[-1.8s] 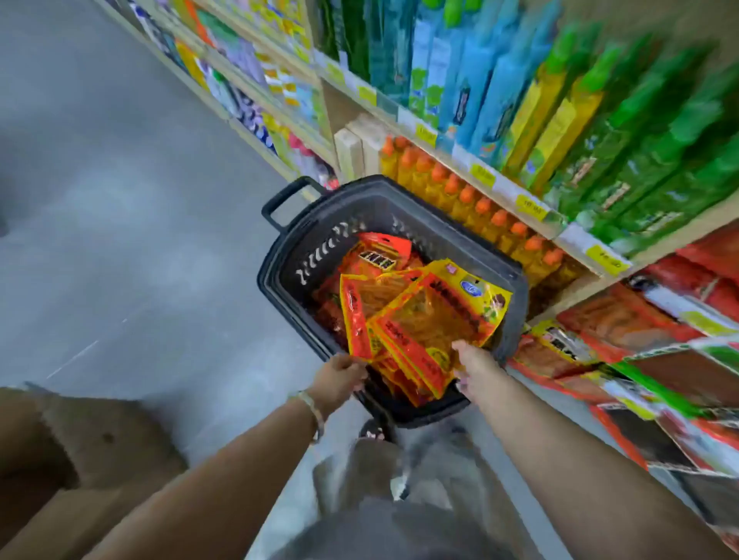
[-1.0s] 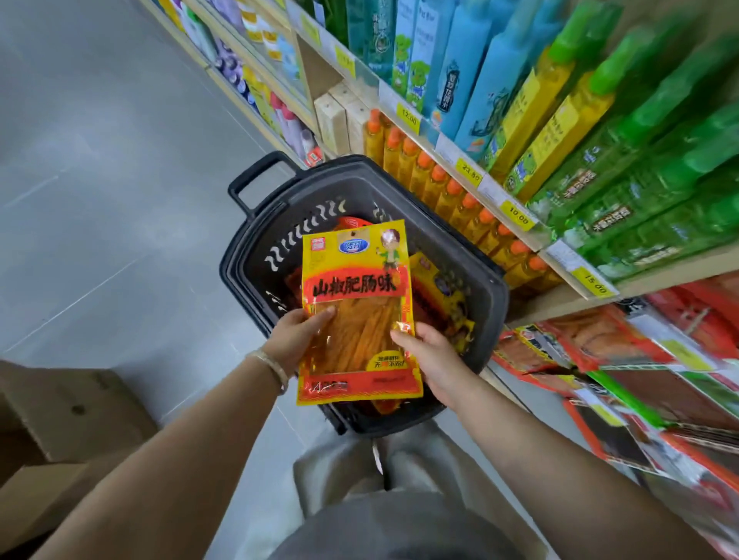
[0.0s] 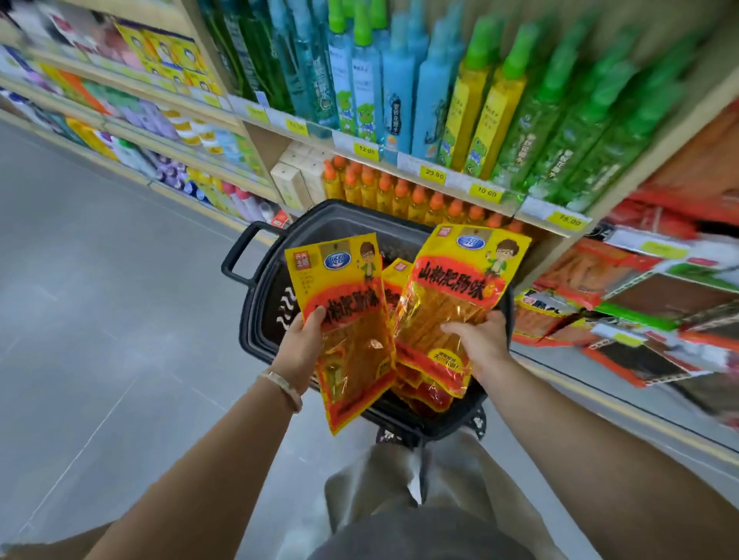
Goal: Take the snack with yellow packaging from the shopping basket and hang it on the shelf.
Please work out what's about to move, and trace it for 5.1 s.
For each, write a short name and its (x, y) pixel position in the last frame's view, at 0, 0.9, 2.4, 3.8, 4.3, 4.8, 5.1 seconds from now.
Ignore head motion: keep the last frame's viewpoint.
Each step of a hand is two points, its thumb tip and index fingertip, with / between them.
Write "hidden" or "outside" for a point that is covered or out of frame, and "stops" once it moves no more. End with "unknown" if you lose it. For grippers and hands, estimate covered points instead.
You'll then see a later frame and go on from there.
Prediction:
yellow snack packet: (344, 329) outside hidden hidden hidden hidden hidden
yellow snack packet: (454, 303) outside hidden hidden hidden hidden hidden
left hand: (320, 303)/(335, 305) outside unknown

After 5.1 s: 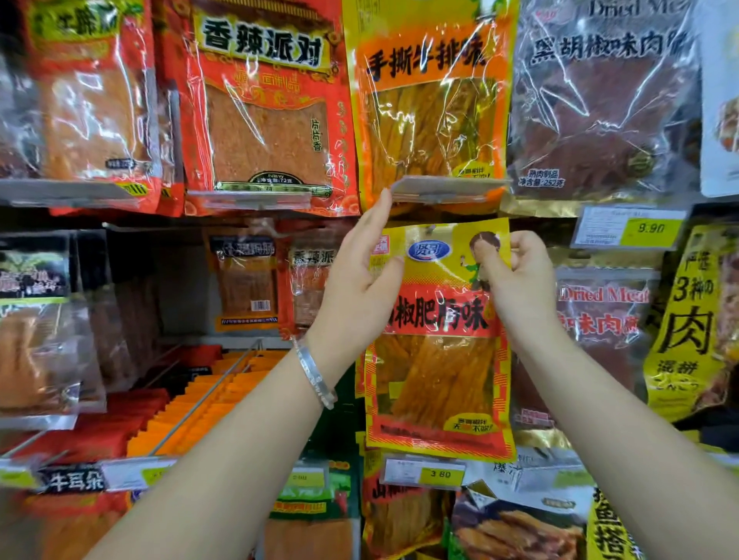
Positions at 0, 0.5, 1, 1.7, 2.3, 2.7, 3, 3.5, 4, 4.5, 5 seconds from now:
yellow snack packet: (439, 337) (416, 309) (401, 283) (393, 288) stops
left hand: (395, 255)/(387, 185) (378, 367)/(388, 310) (378, 351)/(382, 304) outside unknown
right hand: (475, 238)/(486, 247) (434, 362)/(441, 316) (421, 322)/(425, 283) outside unknown

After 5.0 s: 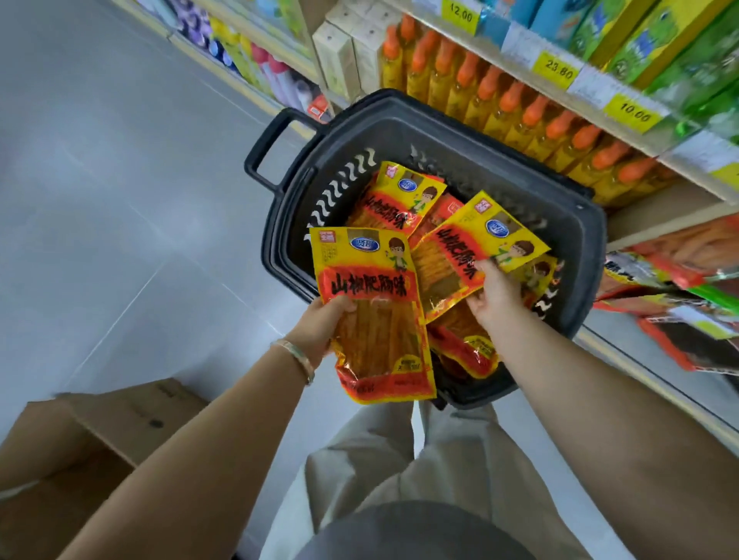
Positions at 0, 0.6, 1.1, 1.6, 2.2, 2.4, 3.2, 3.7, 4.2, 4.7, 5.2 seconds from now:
yellow snack packet: (372, 314) (596, 298) hidden hidden hidden hidden hidden hidden hidden hidden hidden
yellow snack packet: (468, 256) outside hidden hidden hidden hidden hidden hidden hidden hidden hidden
left hand: (354, 307)/(359, 299) (625, 271)/(624, 254) unknown
right hand: (468, 262)/(477, 265) outside unknown

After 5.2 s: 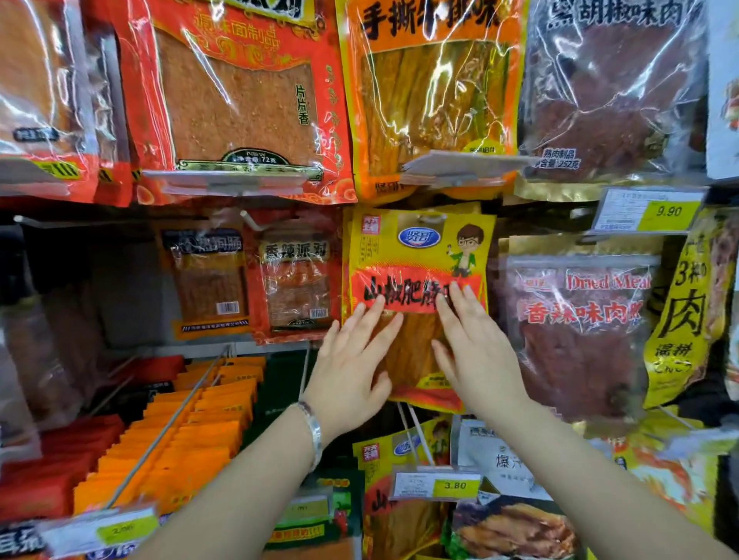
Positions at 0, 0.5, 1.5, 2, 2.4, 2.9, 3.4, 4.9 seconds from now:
yellow snack packet: (416, 306) (388, 279) hidden hidden hidden hidden hidden (380, 329)
left hand: (385, 369)/(400, 311) (379, 344)/(381, 297) unknown
right hand: (436, 346)/(441, 301) (418, 312)/(414, 274) outside unknown

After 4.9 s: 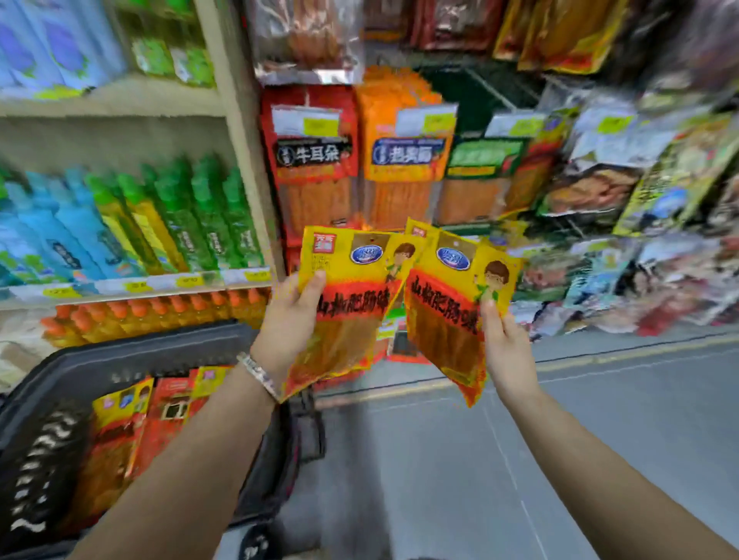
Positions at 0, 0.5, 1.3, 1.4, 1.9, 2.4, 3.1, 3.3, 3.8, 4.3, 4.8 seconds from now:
yellow snack packet: (344, 306) (556, 152) outside outside outside outside outside outside outside outside outside
yellow snack packet: (454, 309) (667, 203) outside outside outside hidden hidden hidden hidden hidden hidden
left hand: (321, 272)/(336, 276) (534, 80)/(543, 98) outside outside outside outside outside outside outside outside (569, 41)/outside
right hand: (485, 298)/(473, 320) outside outside outside outside outside outside outside outside outside (605, 26)/outside

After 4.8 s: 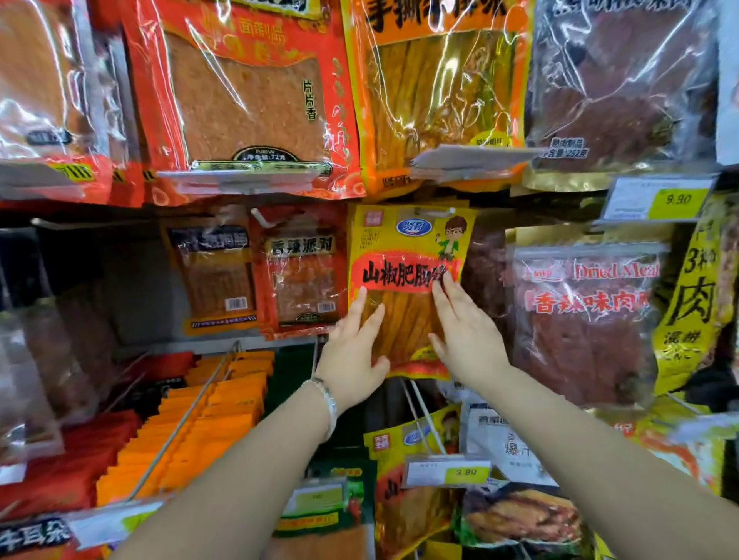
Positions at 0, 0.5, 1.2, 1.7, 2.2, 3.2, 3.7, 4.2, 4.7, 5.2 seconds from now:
left hand: (386, 353)/(380, 301) (385, 354)/(382, 317) unknown
right hand: (431, 331)/(436, 279) (432, 335)/(431, 308) outside unknown

